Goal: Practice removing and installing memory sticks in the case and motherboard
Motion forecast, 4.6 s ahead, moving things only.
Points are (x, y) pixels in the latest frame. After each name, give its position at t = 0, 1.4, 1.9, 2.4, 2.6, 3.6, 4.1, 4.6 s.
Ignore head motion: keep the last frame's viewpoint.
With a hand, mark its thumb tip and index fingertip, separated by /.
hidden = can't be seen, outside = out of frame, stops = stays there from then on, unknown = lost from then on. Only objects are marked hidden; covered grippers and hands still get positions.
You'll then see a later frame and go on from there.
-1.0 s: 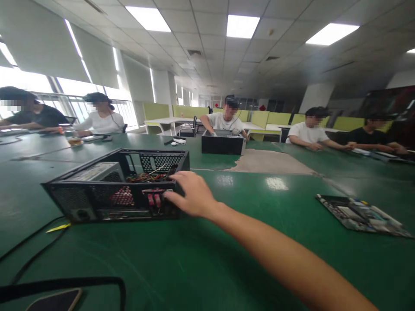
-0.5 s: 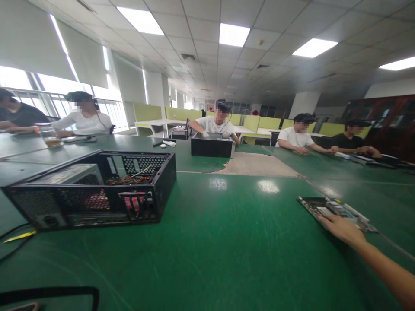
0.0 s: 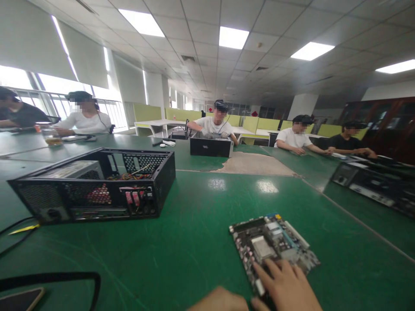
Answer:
motherboard: (272, 251) (202, 260) (211, 258) (167, 269) (205, 272) (193, 285) (207, 280) (223, 282)
green memory stick: hidden hidden hidden hidden hidden (175, 274) (160, 260) (206, 241)
left hand: (241, 296)/(238, 287) (210, 254)/(207, 255) (210, 255)/(207, 255) unknown
right hand: (260, 287)/(253, 264) (194, 188)/(196, 186) unknown

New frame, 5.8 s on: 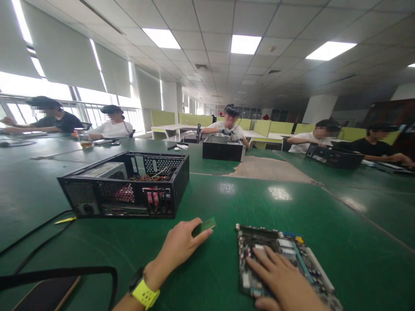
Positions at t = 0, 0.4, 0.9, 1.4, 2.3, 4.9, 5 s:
motherboard: (280, 263) (315, 237) (348, 211) stops
green memory stick: (202, 227) (208, 236) (235, 256) (234, 251) (238, 246) (233, 245) (232, 249)
left hand: (210, 230)/(202, 235) (214, 245)/(207, 240) (240, 264)/(236, 264) (224, 239)/(216, 240) (228, 246)/(222, 249) (223, 236)/(216, 237) (222, 234)/(216, 236)

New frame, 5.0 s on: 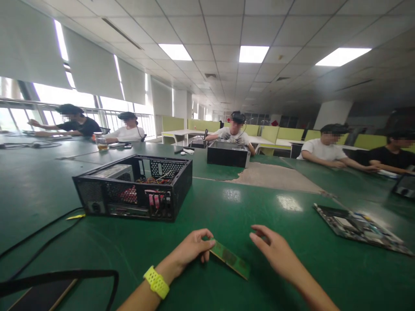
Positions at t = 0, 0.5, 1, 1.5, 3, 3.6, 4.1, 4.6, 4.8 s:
green memory stick: (228, 258) (227, 252) (228, 251) (230, 253) (231, 248) stops
left hand: (218, 242)/(213, 243) (215, 248)/(212, 241) (217, 253)/(216, 241) (217, 257)/(217, 246) (218, 235)/(217, 243) stops
right hand: (255, 233)/(252, 230) (237, 248)/(236, 255) (238, 247)/(237, 255) (239, 247)/(238, 256) (245, 234)/(239, 246) (244, 236)/(239, 247) (243, 236)/(239, 248) (243, 236)/(240, 250) (243, 237)/(241, 251)

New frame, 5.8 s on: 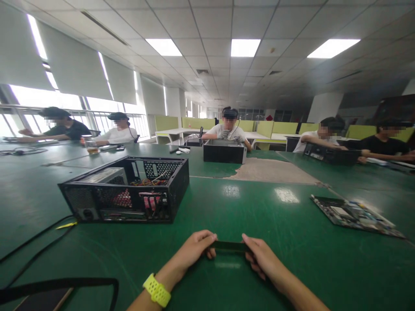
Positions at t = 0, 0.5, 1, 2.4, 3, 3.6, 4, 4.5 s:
green memory stick: (230, 245) (229, 246) (229, 245) (232, 238) (232, 246) (238, 243) (242, 252) (241, 244)
left hand: (218, 233)/(217, 241) (218, 234)/(217, 240) (217, 234)/(218, 241) (217, 232)/(215, 240) (220, 244)/(216, 242) (216, 227)/(217, 239) (212, 221)/(216, 236) (213, 222)/(216, 237)
right hand: (242, 232)/(244, 249) (242, 232)/(245, 249) (242, 232)/(241, 248) (248, 242)/(251, 244) (251, 255)/(252, 253) (254, 239)/(264, 248) (259, 241)/(268, 250) (260, 242)/(268, 251)

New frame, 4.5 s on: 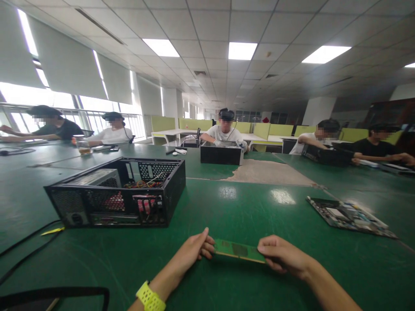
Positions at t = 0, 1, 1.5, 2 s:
green memory stick: (239, 251) (229, 258) (229, 252) (228, 256)
left hand: (210, 229)/(213, 244) (211, 261)/(212, 260) (212, 256)/(213, 253) (212, 256)/(213, 252)
right hand: (259, 249)/(267, 258) (252, 261)/(251, 262) (249, 257)/(247, 255) (248, 257)/(245, 252)

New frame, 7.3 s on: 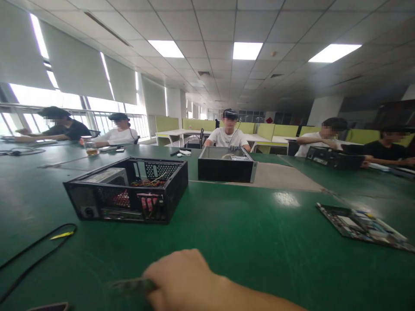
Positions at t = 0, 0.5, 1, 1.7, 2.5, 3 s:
green memory stick: (134, 287) (252, 297) (246, 293) (246, 296) (246, 295) (247, 291)
right hand: (152, 287)/(159, 285) (256, 310)/(253, 304) (255, 296)/(257, 296) (255, 297)/(256, 293) (255, 296)/(255, 293) (310, 225)/(314, 217)

